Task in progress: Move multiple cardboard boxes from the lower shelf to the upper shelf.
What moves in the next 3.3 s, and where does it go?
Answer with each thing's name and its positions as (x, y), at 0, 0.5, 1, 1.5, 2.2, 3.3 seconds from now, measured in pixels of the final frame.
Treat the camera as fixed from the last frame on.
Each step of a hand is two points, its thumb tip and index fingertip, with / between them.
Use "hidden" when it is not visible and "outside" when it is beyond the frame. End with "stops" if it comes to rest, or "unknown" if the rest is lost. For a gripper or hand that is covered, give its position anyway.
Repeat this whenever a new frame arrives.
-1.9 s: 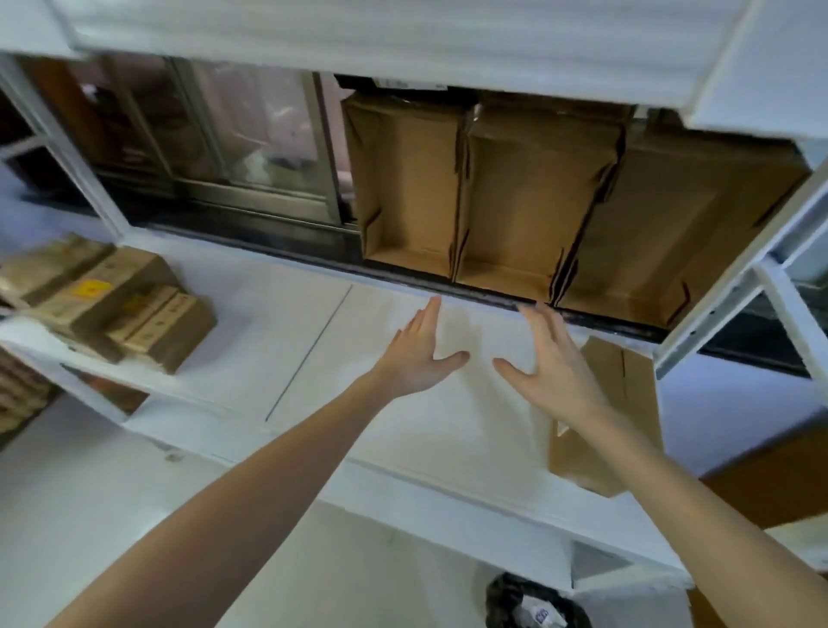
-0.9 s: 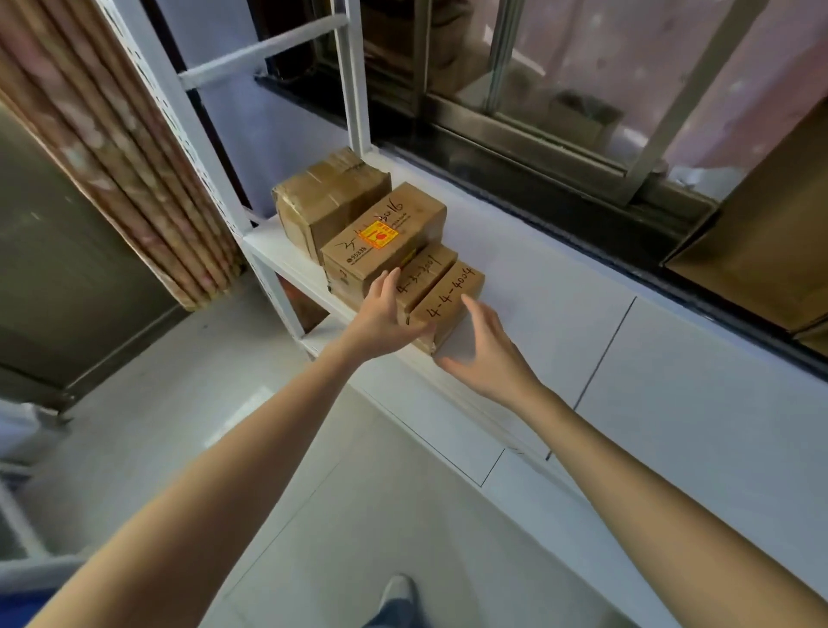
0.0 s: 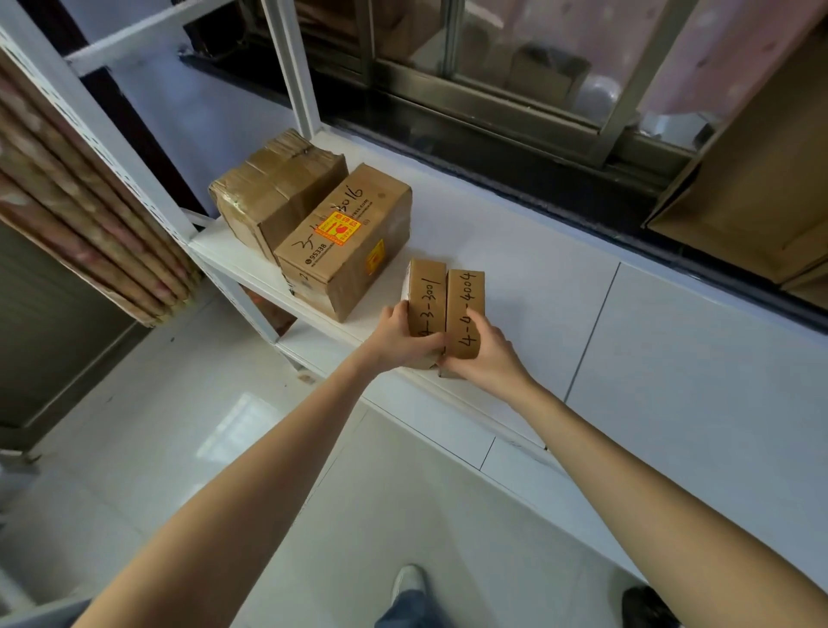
small cardboard box marked 4-3-3001: (426, 308) (605, 327) outside outside outside hidden
small cardboard box marked 4-4-4004: (464, 315) (641, 339) outside outside hidden hidden
left hand: (451, 338)/(418, 308) (658, 387)/(609, 329) outside outside outside (352, 318)/(280, 256)
right hand: (435, 359)/(467, 307) (625, 401)/(661, 340) outside outside outside (382, 337)/(407, 256)

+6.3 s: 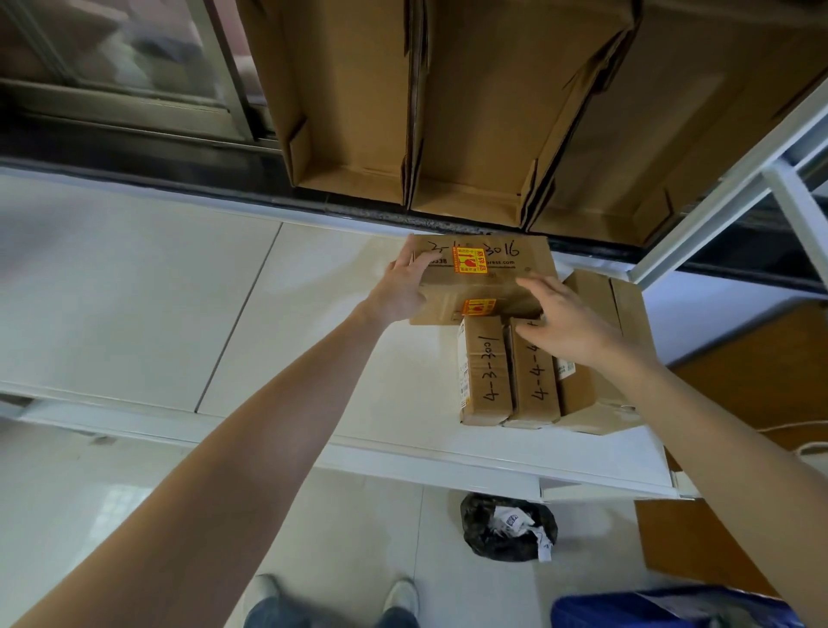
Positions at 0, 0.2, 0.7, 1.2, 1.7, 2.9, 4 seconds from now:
tape-wrapped cardboard box: hidden hidden outside outside outside outside (230, 341)
left hand: (418, 296)/(439, 252) (421, 282)/(422, 223) (233, 273)/(213, 203) outside outside outside (169, 374)/(194, 311)
right hand: (514, 323)/(515, 273) (491, 311)/(497, 248) (293, 274)/(312, 196) outside outside outside (179, 388)/(252, 336)

